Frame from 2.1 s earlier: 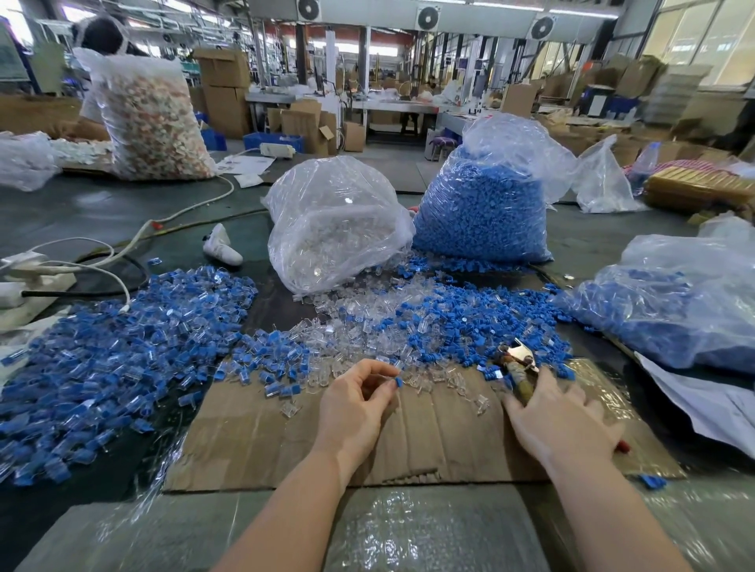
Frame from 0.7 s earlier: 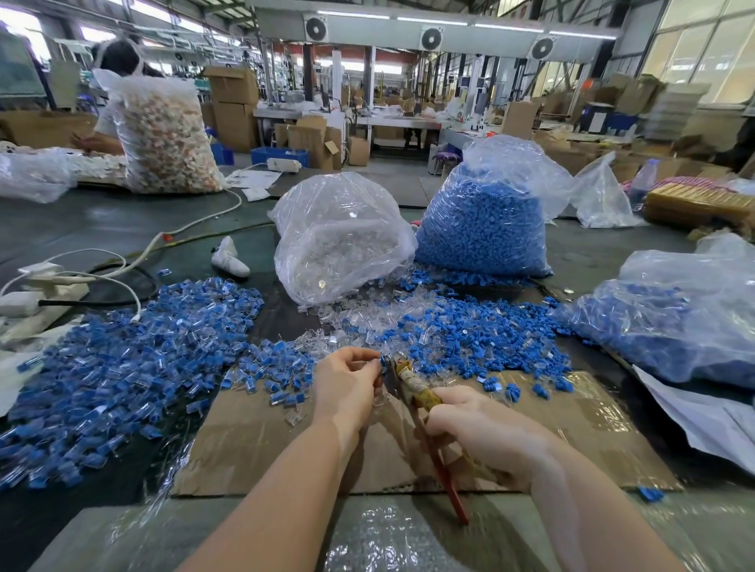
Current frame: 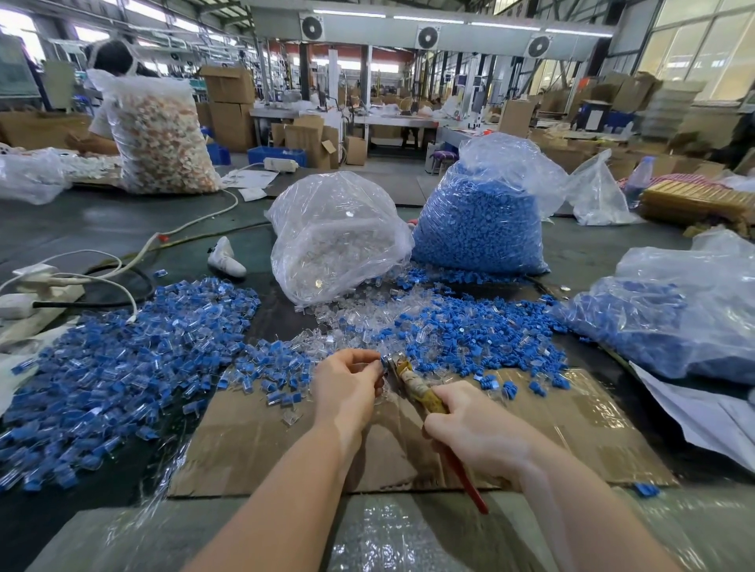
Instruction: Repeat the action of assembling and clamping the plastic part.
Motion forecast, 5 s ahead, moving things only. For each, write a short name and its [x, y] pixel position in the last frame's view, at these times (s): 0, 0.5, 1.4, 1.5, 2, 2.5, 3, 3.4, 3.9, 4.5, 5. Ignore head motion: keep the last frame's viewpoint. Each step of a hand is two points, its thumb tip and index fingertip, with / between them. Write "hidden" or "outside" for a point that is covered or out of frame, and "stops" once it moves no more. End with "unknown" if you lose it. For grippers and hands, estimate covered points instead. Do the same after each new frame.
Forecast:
pliers with red and taped yellow handles: [425, 403] [487, 382] [526, 391] stops
small blue and clear plastic part: hidden hidden [366, 385] [364, 384] [358, 390] [356, 390] [371, 390] [379, 393] [389, 395] [395, 395] [390, 390]
left hand: [376, 361]/[381, 355] [299, 348]/[305, 344] [370, 377]/[374, 366] [371, 380]/[373, 366] [369, 382]/[365, 368] [371, 381]/[368, 378] [383, 388]/[382, 382] [394, 394]/[394, 391] [390, 388]/[399, 376] [392, 395]/[401, 380] [386, 393]/[391, 381]
right hand: [423, 416]/[425, 429] [476, 393]/[487, 383] [490, 379]/[501, 350] [491, 373]/[486, 358] [490, 370]/[479, 370] [483, 367]/[470, 366] [486, 366]/[471, 369] [482, 367]/[469, 360] [464, 364]/[458, 361] [463, 366]/[461, 367] [413, 381]/[415, 385]

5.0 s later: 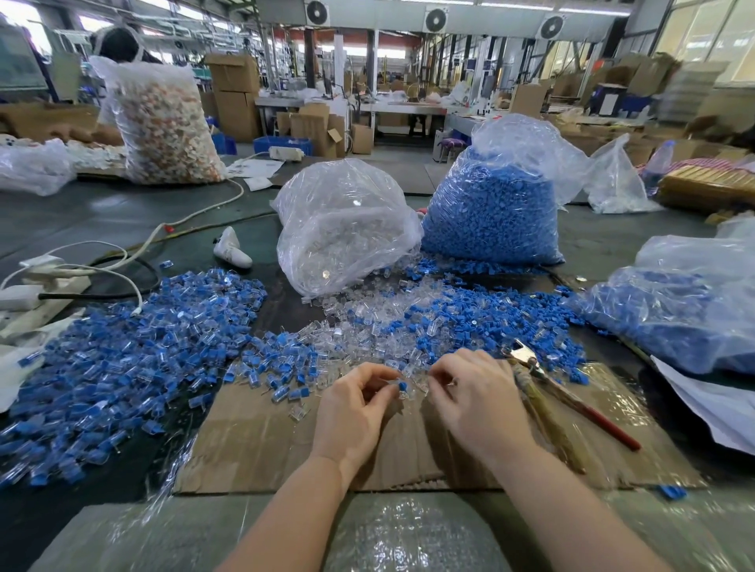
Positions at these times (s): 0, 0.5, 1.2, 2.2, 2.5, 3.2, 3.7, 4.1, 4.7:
left hand: [397, 387]/[403, 375] [400, 391]/[405, 381] [315, 338]/[321, 327] [414, 384]/[415, 370] [411, 387]/[418, 373] [402, 381]/[409, 372] [406, 394]/[413, 390] [405, 388]/[418, 378] [405, 388]/[414, 384]
right hand: [425, 375]/[428, 379] [399, 385]/[408, 395] [493, 353]/[479, 350] [440, 370]/[437, 368] [434, 379]/[427, 376] [429, 387]/[424, 381] [414, 393]/[424, 409] [409, 395]/[406, 378] [420, 391]/[422, 372]

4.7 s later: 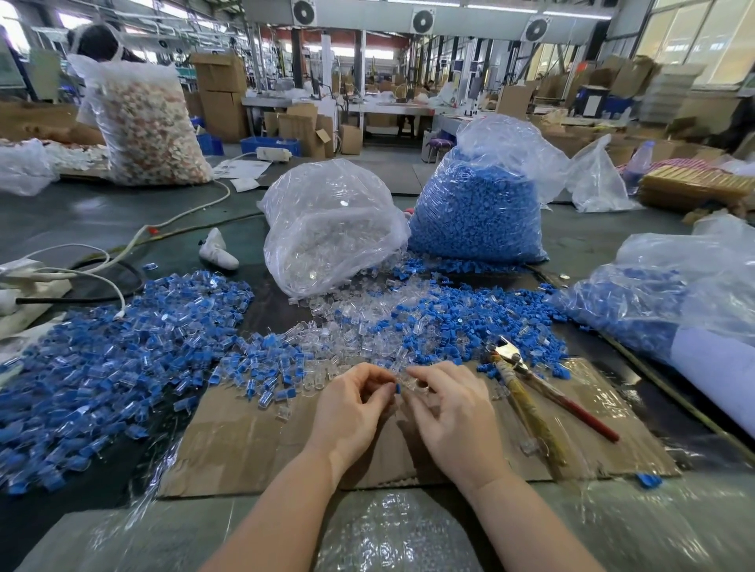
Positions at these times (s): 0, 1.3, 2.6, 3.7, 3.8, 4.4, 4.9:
pliers with red and taped yellow handles: [530, 382] [504, 364] [423, 395] [422, 396] [422, 397] [488, 375] [510, 375]
small blue and clear plastic part: [399, 382] [390, 374] [375, 356] [375, 354] [375, 355] hidden hidden
left hand: [391, 387]/[399, 383] [383, 375]/[390, 371] [368, 354]/[373, 349] [371, 352]/[375, 348] [369, 353]/[374, 348] [285, 353]/[293, 335] [400, 373]/[407, 353]
right hand: [405, 390]/[407, 371] [493, 361]/[508, 370] [412, 390]/[419, 413] [412, 390]/[420, 409] [410, 390]/[421, 410] [470, 374]/[488, 358] [484, 370]/[510, 352]

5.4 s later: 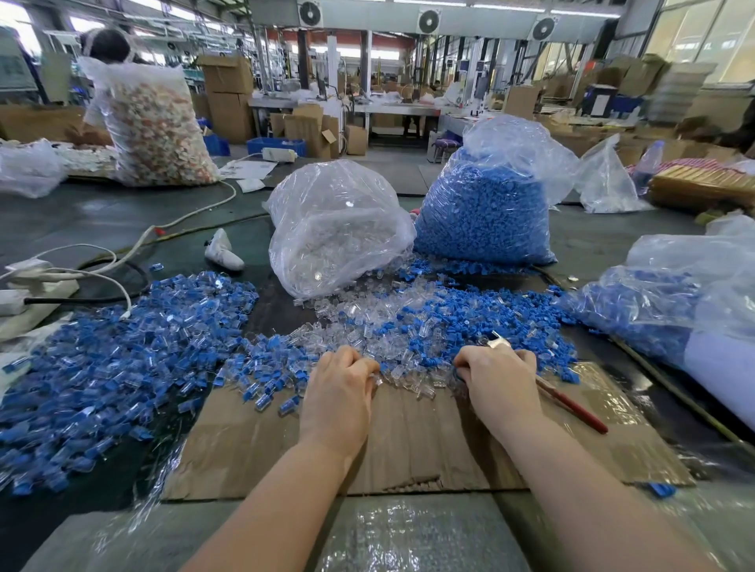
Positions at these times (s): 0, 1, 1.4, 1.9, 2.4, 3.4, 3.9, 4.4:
left hand: [377, 367]/[381, 348] [407, 372]/[408, 341] [389, 363]/[395, 342] [349, 361]/[353, 350] [393, 377]/[396, 363] [401, 385]/[404, 385] [387, 383]/[392, 372] [396, 385]/[400, 379]
right hand: [464, 359]/[453, 362] [445, 352]/[449, 353] [419, 380]/[423, 377] [423, 385]/[422, 382] [420, 389]/[418, 380] [418, 387]/[420, 391] [416, 387]/[420, 395] [410, 392]/[419, 402]

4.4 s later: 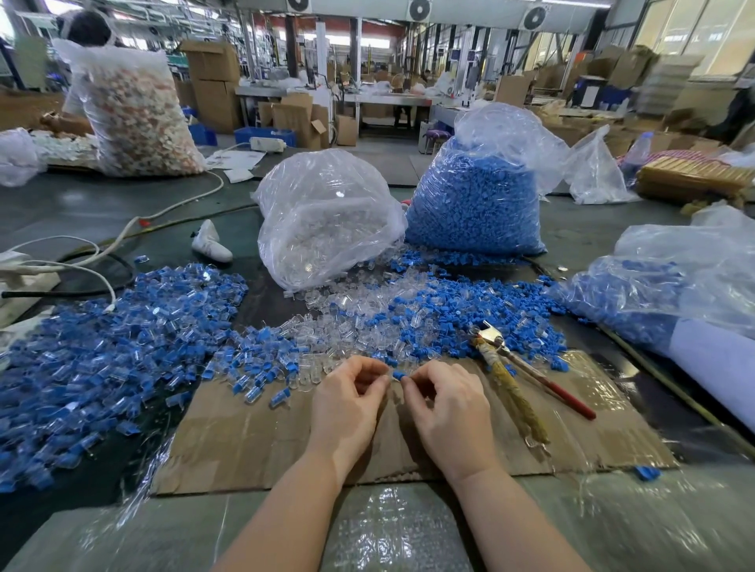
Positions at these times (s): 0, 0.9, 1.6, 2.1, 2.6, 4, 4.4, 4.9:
pliers with red and taped yellow handles: [513, 366] [513, 366] [512, 368] [457, 363] [429, 394] [494, 368] [508, 374] [518, 372]
small blue and clear plastic part: [395, 375] [397, 376] [394, 373] [382, 353] [375, 353] hidden hidden hidden
left hand: [389, 376]/[393, 369] [392, 376]/[399, 371] [389, 372]/[393, 366] [377, 357]/[380, 349] [366, 352]/[370, 345] [281, 345]/[287, 338] [386, 387]/[378, 375] [395, 402]/[394, 398]
right hand: [403, 382]/[412, 392] [393, 373]/[396, 377] [488, 375]/[525, 368] [445, 367]/[459, 384] [429, 416]/[428, 412] [476, 374]/[495, 353] [486, 375]/[518, 346] [468, 351]/[460, 345]

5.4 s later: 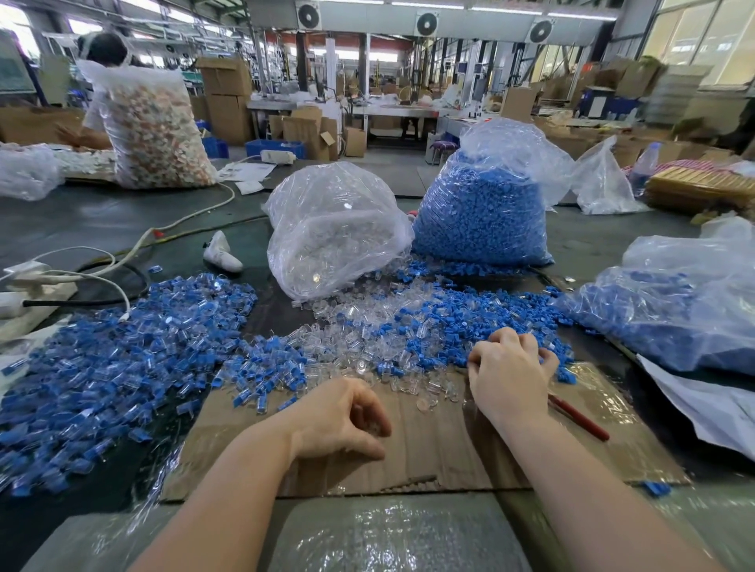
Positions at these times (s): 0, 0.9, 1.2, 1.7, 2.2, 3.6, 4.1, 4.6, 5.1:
pliers with red and taped yellow handles: [524, 383] [524, 383] [524, 383] [524, 383] [524, 383] [492, 373] [428, 401] stops
small blue and clear plastic part: hidden [402, 383] [401, 391] [401, 392] [402, 391] [394, 374] [382, 360] stops
left hand: [393, 450]/[393, 432] [389, 385]/[397, 373] [392, 390]/[396, 378] [392, 389]/[405, 379] [400, 391]/[406, 382] [391, 381]/[395, 369] [378, 362]/[373, 355] stops
right hand: [476, 352]/[466, 356] [413, 391]/[418, 397] [407, 398]/[418, 409] [401, 402]/[403, 387] [400, 392]/[402, 392] [478, 372]/[497, 382] [421, 410]/[434, 420] [434, 419]/[429, 413] [433, 413]/[435, 418]

